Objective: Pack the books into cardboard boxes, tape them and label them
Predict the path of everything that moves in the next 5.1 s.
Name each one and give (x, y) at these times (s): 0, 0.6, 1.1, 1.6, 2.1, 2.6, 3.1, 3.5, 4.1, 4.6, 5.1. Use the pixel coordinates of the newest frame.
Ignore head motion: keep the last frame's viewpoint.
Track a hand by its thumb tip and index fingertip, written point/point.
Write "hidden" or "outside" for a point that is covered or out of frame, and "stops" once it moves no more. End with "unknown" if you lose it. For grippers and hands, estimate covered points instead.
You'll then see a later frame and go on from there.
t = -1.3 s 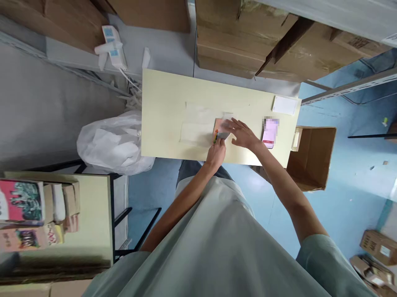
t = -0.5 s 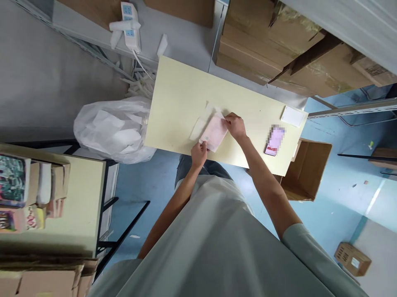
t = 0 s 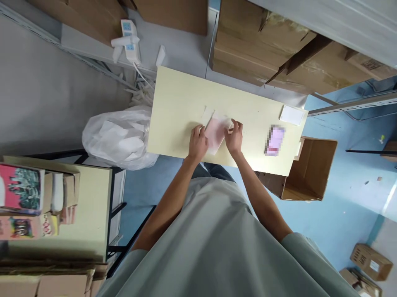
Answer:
small pink book: (216, 134) (226, 136) (220, 137) (209, 135) (209, 133) (190, 117) (172, 105) (175, 108) stops
translucent white wrapping sheet: (213, 130) (224, 131) (218, 133) (208, 131) (209, 132) (191, 116) (172, 103) (175, 107) stops
bunch of large flattened cardboard boxes: (47, 285) (47, 285) (47, 285) (47, 285) (47, 285) (47, 285) (47, 285) (47, 285) (47, 285) (47, 285) outside
left hand: (205, 138)/(207, 127) (218, 140)/(219, 132) (211, 139)/(212, 132) (198, 141)/(199, 134) (199, 147)/(201, 139) (180, 132)/(182, 123) (161, 121)/(162, 112) (175, 141)/(175, 134) (172, 162)/(173, 153) (61, 262)/(67, 245) (94, 285)/(60, 295)
right hand: (226, 129)/(229, 119) (236, 138)/(237, 137) (224, 141)/(225, 139) (206, 143)/(207, 139) (220, 146)/(218, 146) (203, 130)/(200, 130) (186, 121)/(183, 122) (202, 140)/(202, 140) (207, 165)/(208, 165) (131, 227)/(141, 219) (83, 293)/(90, 281)

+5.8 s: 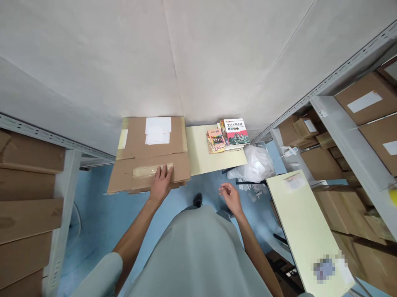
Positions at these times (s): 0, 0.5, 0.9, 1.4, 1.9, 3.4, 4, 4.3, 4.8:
bunch of large flattened cardboard boxes: (151, 153) (151, 154) (151, 147) (153, 148) (154, 153) (114, 138) (108, 139) (122, 148) (151, 158)
small cardboard box: hidden hidden hidden hidden hidden (151, 165) (153, 165) (210, 158) (253, 184)
left hand: (169, 183)/(172, 167) (169, 180)/(170, 170) (152, 170)/(157, 158) (156, 173)/(159, 161) (164, 186)/(170, 172) (109, 145)/(115, 134) (108, 142)/(116, 132) (125, 160)/(136, 146) (181, 183)/(183, 168)
right hand: (222, 188)/(221, 187) (217, 186)/(216, 185) (224, 182)/(222, 182) (211, 181)/(212, 182) (183, 174)/(187, 175) (170, 186)/(174, 189) (177, 163)/(182, 166) (235, 179)/(237, 182) (278, 213)/(280, 219)

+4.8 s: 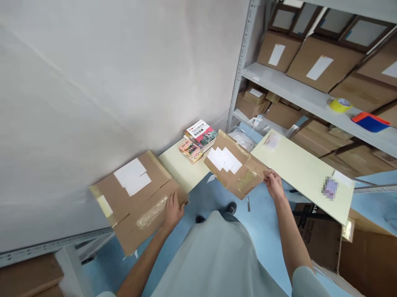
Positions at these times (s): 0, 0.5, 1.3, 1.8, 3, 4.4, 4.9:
bunch of large flattened cardboard boxes: (138, 200) (169, 171) hidden hidden hidden hidden hidden
small cardboard box: (234, 164) (279, 166) (307, 147) (303, 147) (320, 147) (314, 145) (308, 149)
left hand: (182, 203)/(176, 190) (248, 154)/(249, 147) (281, 143)/(283, 143) (292, 141)/(290, 143) (310, 145)/(303, 145) (297, 145)/(299, 137) (296, 145)/(296, 142)
right hand: (263, 172)/(268, 175) (312, 174)/(309, 177) (336, 164)/(334, 163) (317, 156)/(311, 159) (328, 157)/(323, 157) (327, 152)/(319, 157) (319, 159)/(313, 161)

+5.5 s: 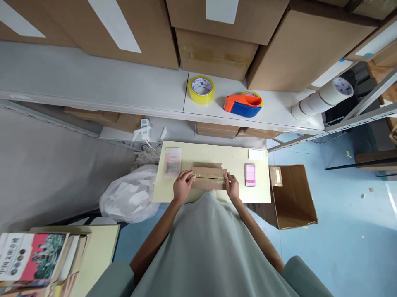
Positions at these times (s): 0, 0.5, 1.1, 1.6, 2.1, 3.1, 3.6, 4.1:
orange and blue tape dispenser: (243, 105) (243, 105) (243, 105) (243, 105) (243, 105) (222, 162) (210, 176) (205, 184)
left hand: (194, 175)/(194, 172) (194, 177)/(194, 174) (198, 176)/(199, 172) (197, 173)/(198, 170) (201, 140)/(204, 137) (192, 172)/(191, 160) (192, 186)/(190, 179) (185, 193)/(185, 186)
right hand: (227, 176)/(224, 173) (227, 177)/(224, 175) (231, 175)/(228, 173) (230, 175)/(231, 170) (238, 127)/(246, 113) (217, 172)/(224, 161) (210, 183)/(217, 176) (208, 193)/(213, 184)

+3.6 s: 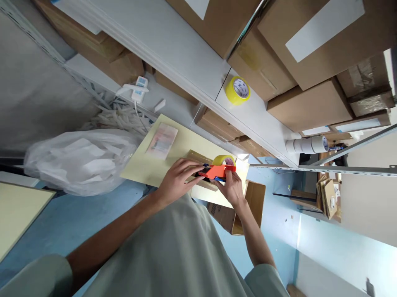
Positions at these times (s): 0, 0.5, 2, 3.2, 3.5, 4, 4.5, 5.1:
orange and blue tape dispenser: (219, 172) (212, 177) (197, 194) (207, 184) (206, 184) (206, 189) (205, 194) (202, 188)
left hand: (203, 175)/(207, 168) (194, 180)/(199, 173) (185, 184)/(184, 187) (189, 165)/(188, 167) (186, 167)/(184, 159) (192, 187)/(199, 169) (191, 181)/(201, 172) (193, 179)/(201, 172)
right hand: (212, 178)/(220, 173) (206, 186)/(214, 180) (194, 204)/(203, 193) (202, 186)/(216, 190) (202, 186)/(216, 190) (201, 193)/(216, 193) (199, 198)/(215, 198) (197, 192)/(213, 193)

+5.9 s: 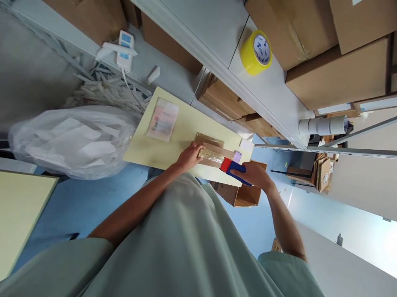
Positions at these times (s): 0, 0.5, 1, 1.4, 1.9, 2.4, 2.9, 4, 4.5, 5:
small cardboard box: (213, 153) (213, 154) (217, 153) (218, 154) (216, 154) (213, 155) (217, 160) (208, 159) (205, 156) (215, 155)
orange and blue tape dispenser: (234, 169) (229, 163) (228, 160) (248, 166) (236, 164) (229, 164) (241, 151) (275, 98) stops
left hand: (200, 159)/(204, 149) (198, 159)/(202, 148) (216, 157)/(215, 144) (216, 157)/(213, 143) unknown
right hand: (230, 170)/(240, 174) (226, 164)/(233, 163) (227, 162)/(228, 157) (246, 167)/(249, 167) (237, 165)/(239, 161) (228, 167)/(227, 166) (243, 156)/(245, 155) (230, 159)/(231, 154) (214, 159)/(221, 156) (234, 160)/(230, 155)

